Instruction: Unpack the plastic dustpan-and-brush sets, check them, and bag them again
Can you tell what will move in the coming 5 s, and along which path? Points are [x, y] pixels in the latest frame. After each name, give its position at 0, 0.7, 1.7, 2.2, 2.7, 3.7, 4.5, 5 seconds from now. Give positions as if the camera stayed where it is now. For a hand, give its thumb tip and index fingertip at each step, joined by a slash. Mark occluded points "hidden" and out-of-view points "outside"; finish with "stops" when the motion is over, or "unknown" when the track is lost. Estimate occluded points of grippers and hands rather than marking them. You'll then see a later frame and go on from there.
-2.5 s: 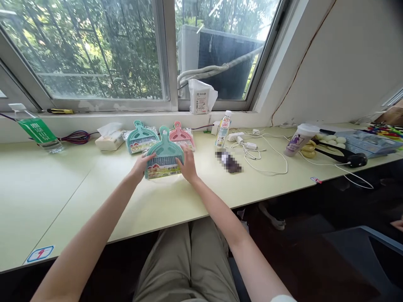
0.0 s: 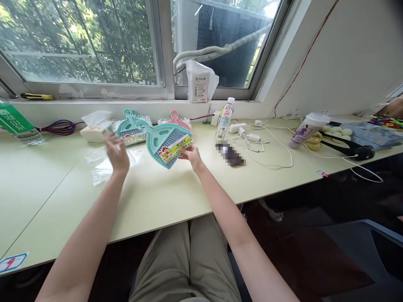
teal plastic dustpan: [167, 143] [175, 161] [178, 162] [178, 164] [176, 164] [170, 163] [178, 171] [187, 172]
small teal hand brush: [167, 139] [174, 160] [177, 160] [177, 162] [175, 162] [209, 151] [213, 172] [189, 172]
colorful paper label: [175, 148] [218, 145] [226, 149] stops
left hand: [122, 141]/[116, 139] [166, 155]/[166, 158] [166, 154]/[168, 160] [167, 154]/[170, 161] [164, 152]/[170, 157] [153, 154]/[159, 161] [159, 163]/[159, 170] [167, 165]/[173, 157]
right hand: [177, 147]/[180, 147] [217, 143]/[210, 147] unknown

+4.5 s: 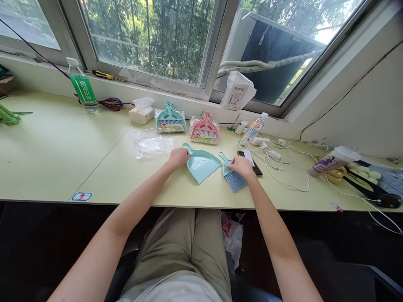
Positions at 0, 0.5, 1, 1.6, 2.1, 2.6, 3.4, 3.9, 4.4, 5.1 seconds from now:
teal plastic dustpan: [201, 164] [211, 167] [210, 169] [207, 164] [203, 157] [202, 157] [196, 142] [197, 142] [198, 143] [200, 143]
small teal hand brush: [232, 174] [211, 168] [210, 169] [203, 164] [203, 155] [202, 156] [194, 140] [195, 140] [197, 140] [199, 140]
colorful paper label: [247, 157] [247, 157] [247, 157] [247, 157] [244, 152] [250, 157] [203, 144] [202, 150] [203, 148] [206, 149]
left hand: [188, 153]/[186, 159] [195, 157]/[201, 151] [194, 157]/[198, 159] [193, 148]/[195, 139] [198, 154]/[197, 147] [198, 154]/[196, 147] [189, 144]/[187, 139] [199, 149]/[192, 137] [198, 152]/[192, 138] [199, 147]/[193, 136]
right hand: [229, 166]/[232, 167] [207, 161]/[209, 160] [202, 160]/[204, 160] [201, 154]/[204, 153] [239, 150]/[242, 146] [251, 157]/[254, 159] [210, 144]/[207, 142] [207, 146]/[207, 145] [207, 147]/[214, 144] [205, 147]/[208, 147]

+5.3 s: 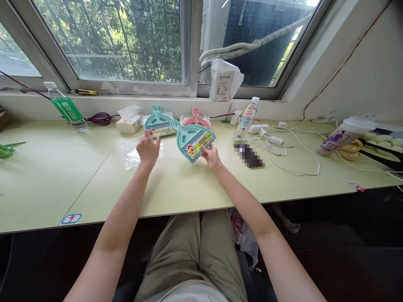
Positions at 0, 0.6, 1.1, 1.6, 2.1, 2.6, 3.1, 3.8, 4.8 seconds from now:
teal plastic dustpan: [193, 141] [189, 148] [189, 152] [187, 151] [192, 145] [191, 140] [194, 140] [193, 142] [169, 138]
small teal hand brush: [191, 138] [187, 146] [188, 150] [185, 149] [190, 142] [189, 137] [192, 138] [192, 140] [168, 136]
colorful paper label: [200, 146] [196, 151] [197, 153] [195, 153] [195, 148] [196, 145] [197, 146] [196, 147] [177, 140]
clear plastic bag: [135, 154] [150, 151] [155, 139] [167, 136] [175, 136] [174, 125] [183, 129] [183, 134] [167, 130]
left hand: [163, 137]/[154, 134] [170, 153]/[168, 149] [155, 145]/[160, 141] [174, 146]/[179, 144] [179, 146]/[184, 146] [168, 136]/[164, 132] [184, 144]/[186, 140] [186, 150]/[188, 149] [166, 142]/[163, 143]
right hand: [200, 144]/[203, 142] [196, 149]/[199, 146] [198, 152]/[199, 149] [194, 151]/[195, 149] [195, 148]/[197, 147] [197, 145]/[199, 145] [198, 146]/[200, 145] [195, 147]/[198, 147] [172, 144]/[174, 144]

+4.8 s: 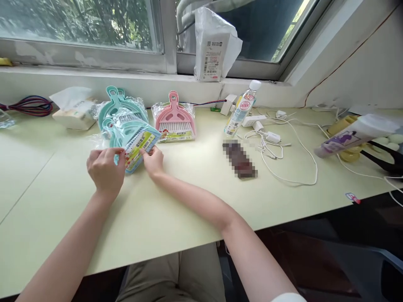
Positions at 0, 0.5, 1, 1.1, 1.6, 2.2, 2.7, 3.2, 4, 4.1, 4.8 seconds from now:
teal plastic dustpan: [133, 141] [134, 138] [137, 139] [138, 139] [132, 171] [112, 182] [116, 183] [126, 167] [138, 166] [136, 165] [129, 165]
small teal hand brush: [131, 138] [132, 135] [134, 136] [135, 136] [133, 164] [113, 174] [116, 174] [129, 157] [139, 158] [137, 157] [131, 159]
colorful paper label: [140, 148] [137, 148] [140, 147] [143, 147] [115, 204] [90, 217] [98, 210] [72, 246] [114, 218] [113, 214] [107, 207]
clear plastic bag: [121, 136] [127, 131] [129, 131] [129, 133] [104, 178] [67, 202] [81, 199] [98, 180] [120, 191] [119, 189] [113, 184]
left hand: [124, 151]/[121, 151] [129, 151]/[112, 134] [121, 151]/[119, 142] [126, 153]/[123, 144] [137, 163]/[145, 160] [143, 162]/[148, 149] [143, 164]/[148, 148] [121, 148]/[107, 139] [148, 160]/[147, 150] [147, 159]/[145, 150] [133, 158]/[137, 150]
right hand: [138, 149]/[141, 148] [136, 149]/[137, 147] [138, 148]/[140, 148] [141, 149]/[142, 149] [154, 158]/[158, 157] [143, 164]/[148, 160] [144, 164]/[147, 161] [158, 152]/[163, 149] [164, 151]/[165, 149] [164, 149]/[163, 149] [171, 153]/[164, 148]

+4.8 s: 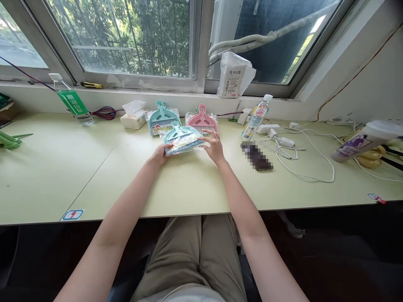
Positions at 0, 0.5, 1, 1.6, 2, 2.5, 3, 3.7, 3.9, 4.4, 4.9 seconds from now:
teal plastic dustpan: [184, 138] [185, 140] [189, 134] [203, 129] [197, 118] [199, 117] [206, 125] stops
small teal hand brush: [183, 137] [185, 138] [191, 132] [203, 127] [198, 118] [200, 116] [206, 123] stops
colorful paper label: [186, 146] [187, 148] [190, 142] [202, 140] [197, 127] [200, 124] [209, 136] stops
clear plastic bag: [184, 140] [184, 142] [188, 136] [202, 130] [196, 118] [199, 116] [207, 126] stops
teal plastic dustpan: [163, 118] [163, 118] [163, 118] [163, 118] [163, 118] [163, 118] [167, 151] [174, 153] [181, 138] [182, 134] [185, 135]
small teal hand brush: [163, 117] [163, 117] [163, 117] [163, 117] [163, 117] [163, 117] [167, 149] [174, 150] [181, 135] [181, 131] [183, 132]
colorful paper label: [160, 129] [160, 129] [160, 129] [160, 129] [160, 129] [160, 129] [173, 156] [173, 164] [180, 151] [181, 143] [186, 145]
clear plastic bag: [162, 120] [162, 120] [162, 120] [162, 120] [162, 120] [162, 120] [167, 153] [174, 155] [181, 141] [181, 136] [184, 139]
left hand: [174, 146]/[175, 142] [182, 149]/[184, 146] [189, 151]/[183, 133] [191, 144]/[191, 145] [192, 135]/[186, 127] [183, 130]/[177, 120] [168, 161]/[170, 153] [164, 149]/[162, 147] [171, 136]/[171, 137] [167, 136]/[169, 135] [173, 140]/[174, 136]
right hand: [202, 144]/[197, 140] [203, 139]/[202, 139] [209, 141]/[209, 137] [217, 143]/[220, 140] [215, 136]/[217, 126] [214, 134]/[217, 124] [215, 134]/[218, 123] [195, 148]/[195, 140] [204, 143]/[203, 135] [193, 154]/[184, 151] [193, 144]/[194, 146]

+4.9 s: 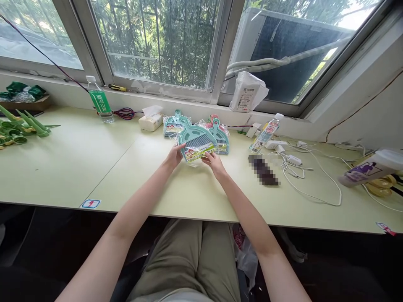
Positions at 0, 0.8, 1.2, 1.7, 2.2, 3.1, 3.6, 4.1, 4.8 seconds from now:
teal plastic dustpan: [196, 141] [207, 143] [206, 142] [204, 146] [210, 145] [210, 156] [205, 158] [198, 160] [200, 173]
small teal hand brush: [195, 138] [205, 140] [205, 140] [202, 143] [208, 142] [209, 154] [205, 156] [225, 158] [230, 173]
colorful paper label: [200, 151] [211, 152] [211, 151] [210, 153] [219, 150] [254, 160] [260, 164] stops
clear plastic bag: [196, 145] [204, 143] [203, 143] [191, 136] [161, 147] stops
left hand: [187, 144]/[188, 141] [194, 150]/[195, 143] [194, 149]/[195, 145] [182, 138]/[184, 138] [149, 139]/[139, 133] [200, 150]/[202, 153] [203, 150]/[203, 155] [191, 147]/[189, 156] [193, 162]/[186, 165]
right hand: [205, 151]/[206, 153] [211, 151]/[215, 149] [213, 150]/[216, 148] [209, 151]/[213, 149] [215, 149]/[219, 147] [258, 154]/[248, 154] [206, 150]/[208, 149] [223, 147]/[225, 151] [227, 164]/[232, 165]

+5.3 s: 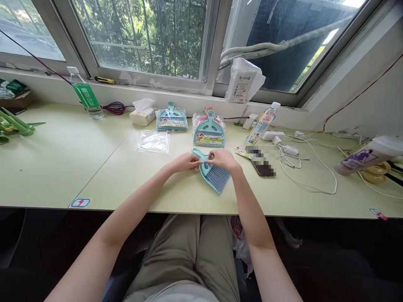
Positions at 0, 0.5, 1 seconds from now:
left hand: [204, 163]/[197, 169] [196, 158]/[200, 160] [193, 156]/[195, 160]

